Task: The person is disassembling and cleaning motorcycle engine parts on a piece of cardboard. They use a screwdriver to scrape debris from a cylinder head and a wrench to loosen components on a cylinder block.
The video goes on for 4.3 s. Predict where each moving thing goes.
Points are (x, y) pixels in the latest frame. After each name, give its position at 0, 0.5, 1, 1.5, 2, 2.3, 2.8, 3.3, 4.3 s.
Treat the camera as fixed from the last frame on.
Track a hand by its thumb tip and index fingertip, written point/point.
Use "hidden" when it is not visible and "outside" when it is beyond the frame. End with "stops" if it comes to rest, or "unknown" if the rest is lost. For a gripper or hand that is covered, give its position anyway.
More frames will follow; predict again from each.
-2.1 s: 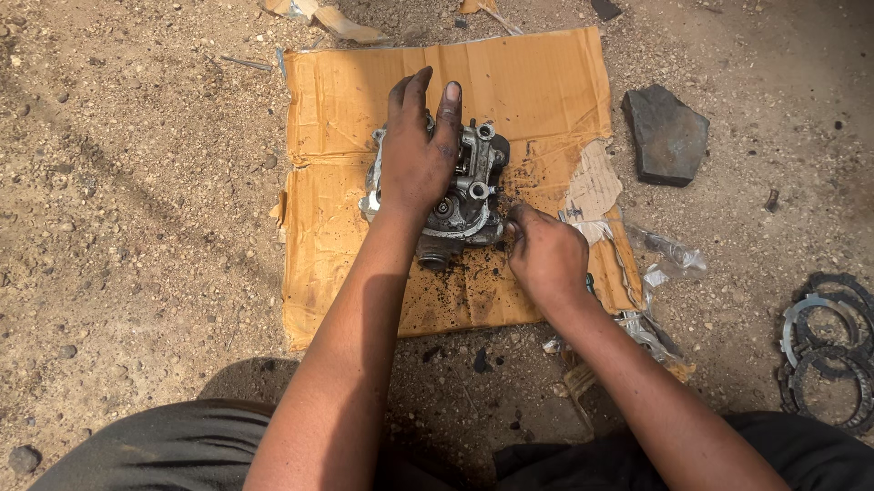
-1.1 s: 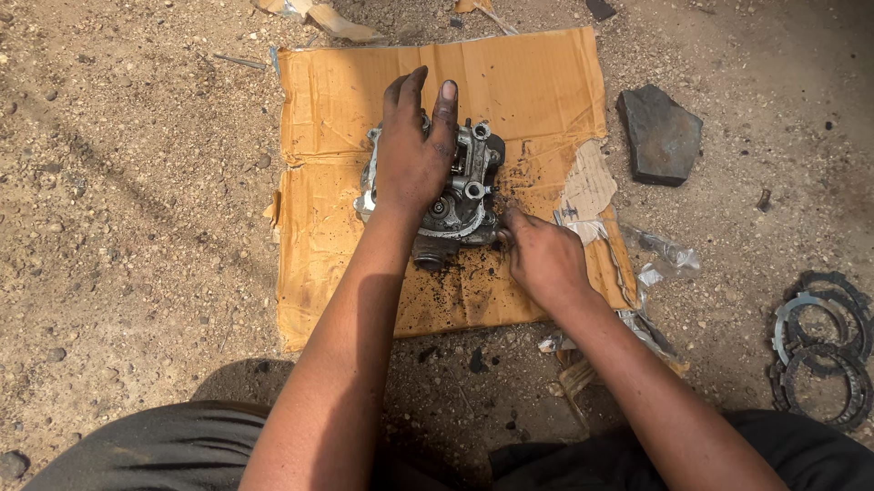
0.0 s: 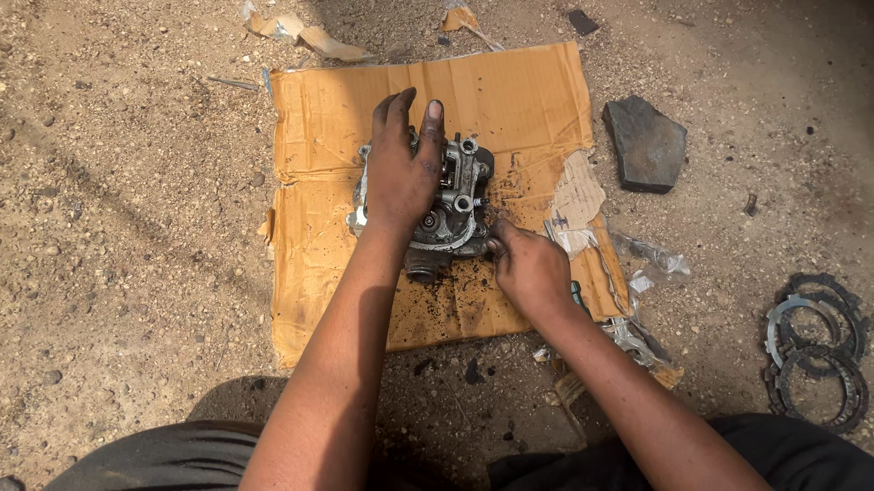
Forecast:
left hand: (436, 106)/(410, 89) (437, 104)/(411, 85) (440, 103)/(411, 83) (440, 105)/(412, 84) (439, 106)/(409, 87) (440, 107)/(410, 87) (499, 190)/(451, 111) (479, 222)/(428, 115) (479, 175)/(428, 103)
right hand: (514, 251)/(499, 232) (504, 248)/(493, 232) (507, 247)/(497, 233) (518, 241)/(499, 222) (518, 247)/(497, 230) (518, 245)/(498, 229) (521, 227)/(511, 214) (518, 219)/(520, 186) (488, 243)/(477, 219)

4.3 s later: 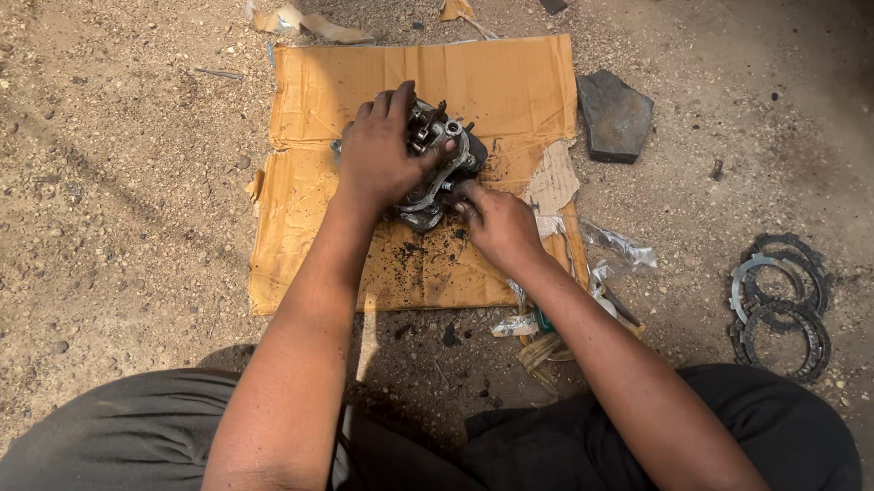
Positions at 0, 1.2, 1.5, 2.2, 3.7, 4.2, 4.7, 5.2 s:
left hand: (456, 144)/(407, 76) (452, 136)/(415, 78) (450, 136)/(415, 79) (448, 134)/(414, 78) (440, 129)/(417, 81) stops
right hand: (471, 214)/(460, 190) (477, 207)/(465, 189) (480, 217)/(461, 195) (462, 216)/(462, 212) (456, 240)/(455, 205) (474, 217)/(474, 208) (464, 242)/(458, 196) (466, 242)/(460, 202)

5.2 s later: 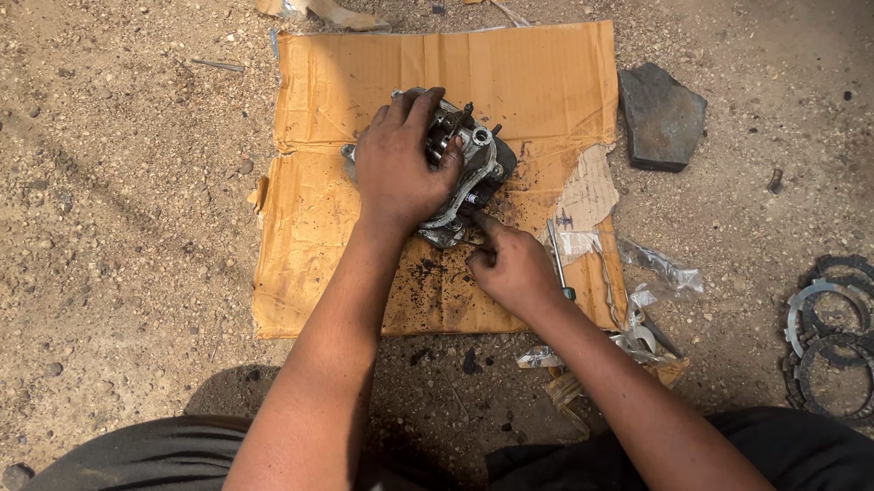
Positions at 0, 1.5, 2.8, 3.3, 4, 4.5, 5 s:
green-handled screwdriver: (565, 288) (565, 288) (565, 288) (565, 288) (579, 288) (583, 269) (462, 295)
short flat metal scraper blade: hidden hidden hidden (513, 213) (554, 210) stops
left hand: (455, 142)/(438, 89) (452, 146)/(435, 88) (453, 142)/(438, 87) (453, 139)/(436, 79) (448, 194)/(432, 101) (450, 207)/(436, 98) (449, 202)/(433, 99)
right hand: (485, 261)/(479, 216) (492, 253)/(471, 208) (477, 228)/(468, 212) (513, 224)/(506, 205) (577, 296)/(588, 271) (585, 304)/(580, 259) (469, 317)/(463, 284)

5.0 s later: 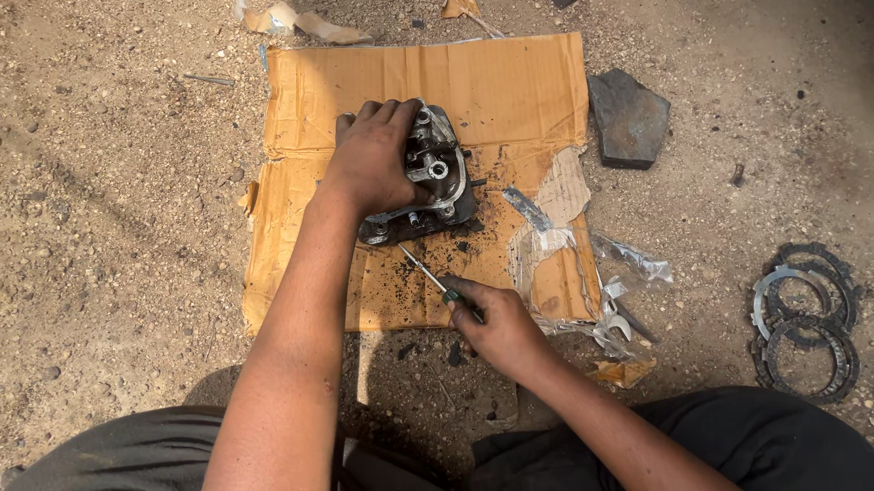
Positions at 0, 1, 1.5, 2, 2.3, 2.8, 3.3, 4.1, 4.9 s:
green-handled screwdriver: (445, 289) (432, 279) (446, 278) (443, 267) (455, 273) (414, 261) (386, 291) (449, 291) (409, 271)
left hand: (431, 200)/(412, 102) (439, 198)/(415, 102) (439, 198)/(411, 101) (441, 198)/(413, 103) (443, 200)/(418, 104) (447, 199)/(414, 102) (445, 195)/(416, 79) (443, 202)/(419, 95) (447, 197)/(421, 95)
right hand: (453, 310)/(447, 279) (431, 296)/(436, 268) (450, 294)/(451, 273) (435, 273)/(438, 261) (457, 279)/(460, 260) (414, 272)/(419, 261) (388, 291)/(395, 283) (469, 301)/(462, 271) (406, 264)/(411, 262)

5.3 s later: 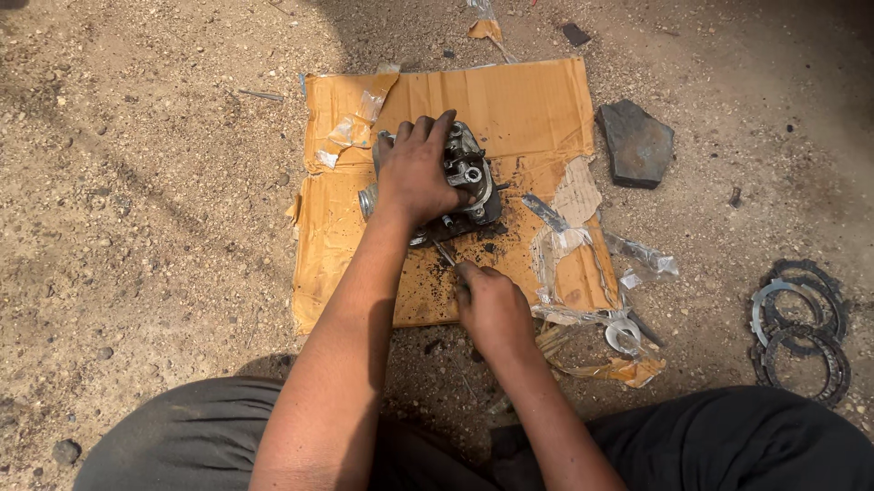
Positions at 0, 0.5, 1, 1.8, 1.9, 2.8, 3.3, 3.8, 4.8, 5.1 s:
metal cylinder head: (436, 181) (429, 176) (434, 182) (428, 183) (429, 182) (435, 174) (424, 167) (426, 169) (429, 170) (424, 182)
green-handled screwdriver: (456, 269) (435, 246) (470, 275) (456, 273) (463, 279) (467, 288) (454, 284) (455, 279) (451, 253) hidden
left hand: (467, 203)/(447, 110) (464, 196)/(442, 106) (463, 207)/(444, 109) (460, 206)/(434, 104) (460, 204)/(434, 100) (472, 187)/(437, 97) (462, 180)/(423, 90) (465, 180)/(424, 91) (466, 180)/(433, 99) (428, 242)/(426, 205)
right hand: (461, 289)/(459, 268) (430, 250)/(436, 245) (469, 290)/(471, 272) (448, 282)/(452, 275) (456, 288)/(459, 278) (463, 292)/(485, 262) (447, 289)/(453, 264) (448, 291)/(456, 269) (463, 273)/(455, 263) (460, 244)/(464, 259)

